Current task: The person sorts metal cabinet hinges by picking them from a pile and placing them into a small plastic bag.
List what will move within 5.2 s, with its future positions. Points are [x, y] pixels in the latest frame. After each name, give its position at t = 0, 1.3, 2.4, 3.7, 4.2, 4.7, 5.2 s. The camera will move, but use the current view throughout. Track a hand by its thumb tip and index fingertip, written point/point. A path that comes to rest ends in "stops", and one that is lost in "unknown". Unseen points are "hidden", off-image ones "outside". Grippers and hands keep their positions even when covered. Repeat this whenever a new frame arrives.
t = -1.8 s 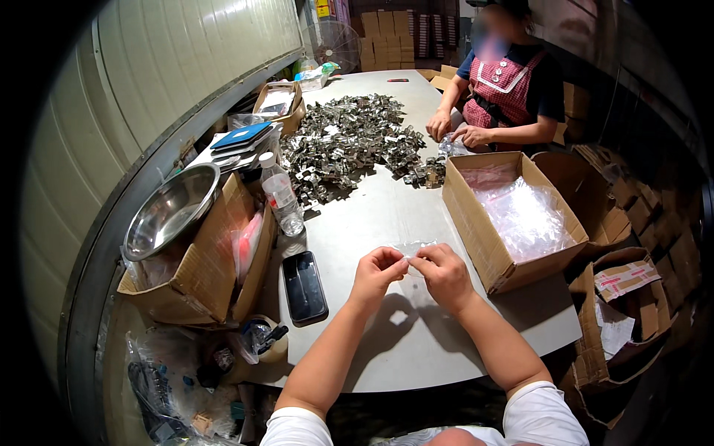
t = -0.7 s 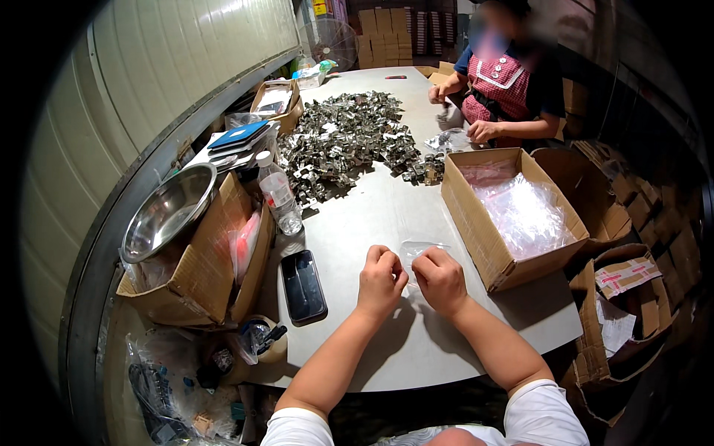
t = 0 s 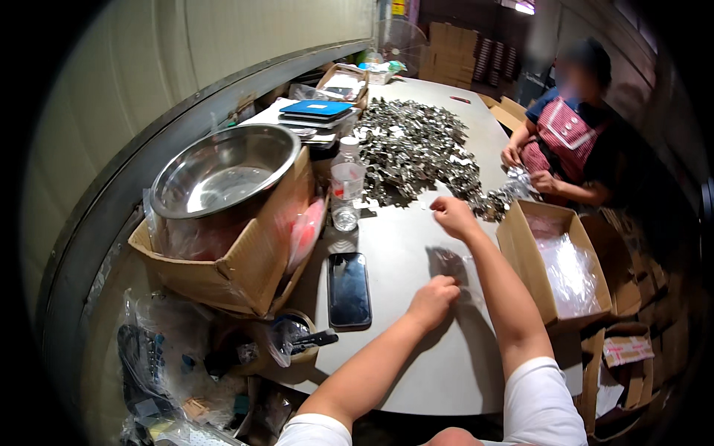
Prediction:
small clear zip bag: [457, 271] [419, 258] [442, 277] [447, 273] [443, 274] [452, 266] [449, 281]
metal cabinet hinge: hidden [454, 291] [462, 296] [454, 272] [455, 273] [458, 272] [449, 281]
left hand: [447, 298]/[452, 297] [421, 285]/[428, 268] [440, 301]/[460, 270] [447, 303]/[473, 277] [446, 301]/[469, 271] [440, 299]/[460, 265] [452, 310]/[477, 286]
right hand: [435, 220]/[430, 205] [475, 286]/[472, 282] [459, 304]/[465, 295] [467, 299]/[474, 293] [460, 310]/[462, 306] [465, 311]/[464, 310] [469, 295]/[483, 294]

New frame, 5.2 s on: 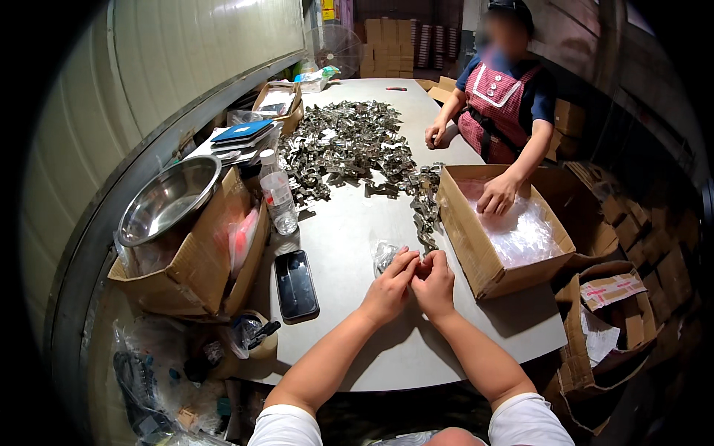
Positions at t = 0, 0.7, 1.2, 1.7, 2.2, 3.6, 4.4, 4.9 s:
small clear zip bag: [389, 258] [378, 258] [382, 257] [401, 250] [402, 256] [382, 244] [390, 249] [386, 253]
metal cabinet hinge: [389, 258] [400, 272] [383, 255] [405, 256] [400, 252] [382, 244] [384, 242] [379, 245]
metal cabinet hinge: [426, 237] [426, 237] [426, 237] [426, 237] [426, 237] [423, 278] [424, 271] [393, 255]
left hand: [401, 285]/[418, 257] [388, 276]/[399, 252] [407, 282]/[419, 256] [403, 284]/[407, 247] [415, 283]/[421, 265] [393, 274]/[404, 251] [411, 287]/[415, 248] [416, 294]/[422, 265]
right hand: [414, 267]/[427, 264] [409, 277]/[414, 268] [411, 274]/[416, 275] [415, 275]/[417, 271] [423, 261]/[434, 251] [443, 280]/[438, 285] [436, 268]/[429, 272] [417, 271]/[414, 258]

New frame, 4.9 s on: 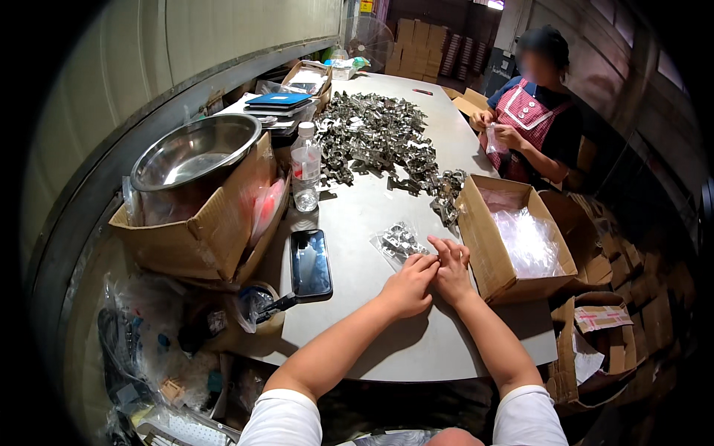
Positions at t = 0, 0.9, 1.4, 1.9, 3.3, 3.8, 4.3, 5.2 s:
small clear zip bag: [402, 246] [418, 256] [433, 279] [436, 295] [474, 277] hidden hidden hidden
small clear zip bag: hidden hidden hidden hidden hidden hidden [519, 223] [411, 269]
metal cabinet hinge: [396, 237] hidden hidden hidden [475, 284] hidden hidden hidden
metal cabinet hinge: [408, 250] hidden hidden hidden [497, 292] hidden hidden hidden
left hand: [426, 291]/[436, 263] [407, 256]/[410, 247] [424, 264]/[424, 263] [432, 286]/[432, 284] [392, 241]/[394, 239] [406, 260]/[404, 250] [418, 268]/[417, 258] [397, 252]/[395, 255]
right hand: [427, 269]/[427, 256] [429, 266]/[429, 261] [444, 275]/[450, 267] [442, 292]/[449, 287] [495, 260]/[500, 264] [574, 220]/[576, 223] [520, 233]/[522, 228] [436, 265]/[438, 247]

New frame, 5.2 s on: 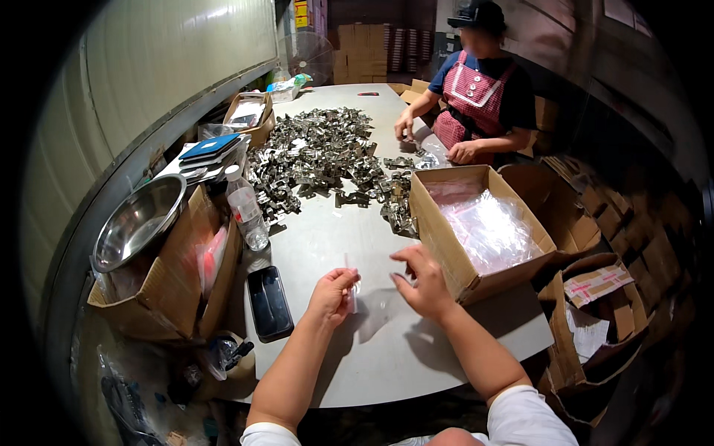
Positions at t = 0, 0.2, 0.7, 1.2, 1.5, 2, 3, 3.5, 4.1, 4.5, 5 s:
small clear zip bag: [374, 285] [369, 277] [351, 281] [357, 280] [367, 307] [358, 246] [358, 285] [308, 179] [283, 232] [330, 317] [362, 307]
metal cabinet hinge: hidden hidden hidden hidden [402, 217] [397, 216] [400, 243] [402, 234] [393, 240] [385, 249] [372, 297]
left hand: [355, 271]/[354, 275] [365, 268]/[371, 269] [382, 283]/[383, 283] [351, 274]/[352, 287] [352, 294]/[366, 292] [340, 265]/[346, 244] [347, 290]/[358, 275] [280, 205]/[276, 186] [291, 252]/[286, 231] [314, 294]/[322, 281] [357, 313]/[361, 298]
right hand: [394, 278]/[391, 260] [385, 291]/[384, 274] [395, 285]/[393, 278] [380, 307]/[383, 302] [383, 253]/[390, 235] [396, 220]/[400, 222] [421, 239]/[424, 237] [420, 230]/[420, 234] [411, 233]/[413, 240] [409, 236]/[410, 247] [358, 272]/[378, 267]

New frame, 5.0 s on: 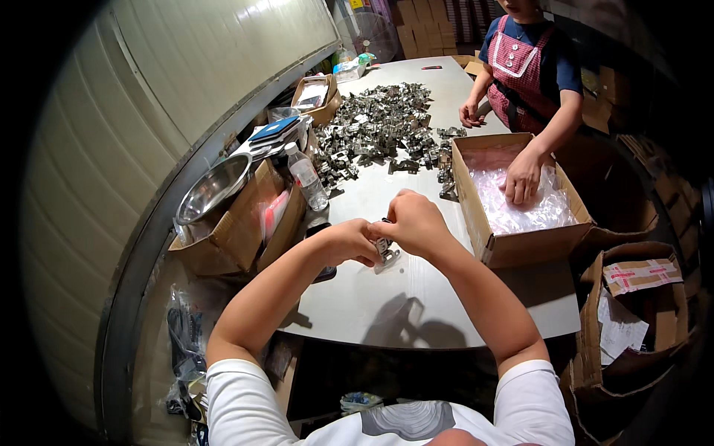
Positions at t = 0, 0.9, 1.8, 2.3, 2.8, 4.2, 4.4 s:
small clear zip bag: [385, 256] [375, 248] [382, 232] [379, 224] [389, 208] [378, 216] [376, 217]
metal cabinet hinge: [384, 244] [378, 230] [371, 223] [368, 220] [380, 206] [370, 208] [366, 208]
metal cabinet hinge: hidden hidden hidden hidden [452, 175] [405, 233] [406, 237]
left hand: [380, 261]/[388, 250] [377, 232]/[393, 210] [375, 228]/[396, 194] [385, 256]/[396, 226] [403, 232]/[401, 211] [378, 227]/[373, 226] [379, 226]/[375, 226]
right hand: [378, 224]/[401, 222] [369, 217]/[390, 213] [381, 222]/[392, 204] [406, 192]/[411, 194] [447, 194]/[450, 193] [417, 244]/[420, 244] [413, 241]/[416, 242]

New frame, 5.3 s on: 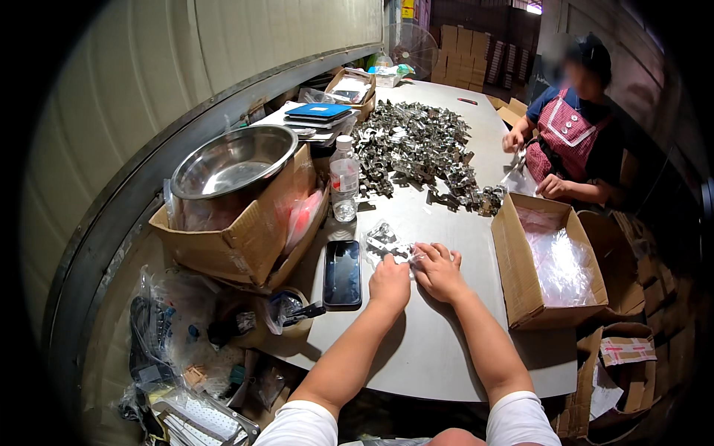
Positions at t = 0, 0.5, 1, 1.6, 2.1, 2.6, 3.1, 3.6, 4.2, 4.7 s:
small clear zip bag: [389, 245] [430, 270] [440, 305] [435, 305] [422, 285] [441, 280] [631, 248] hidden hidden hidden
metal cabinet hinge: [383, 236] [428, 280] [439, 315] [434, 312] [421, 299] [442, 297] [625, 253] hidden hidden hidden
metal cabinet hinge: [402, 254] [433, 262] [444, 303] [440, 304] [423, 287] [439, 280] [630, 250] hidden hidden hidden
left hand: [403, 276]/[405, 271] [416, 261]/[420, 254] [431, 273]/[416, 264] [431, 276]/[401, 271] [393, 255]/[360, 255] [387, 246]/[367, 248] [436, 272]/[430, 262] [429, 272]/[422, 258] stops
right hand: [421, 274]/[416, 256] [452, 256]/[455, 253] [441, 281]/[445, 267] [442, 284]/[444, 278] [452, 275]/[455, 269] [472, 261]/[487, 262] [655, 222]/[653, 229] unknown

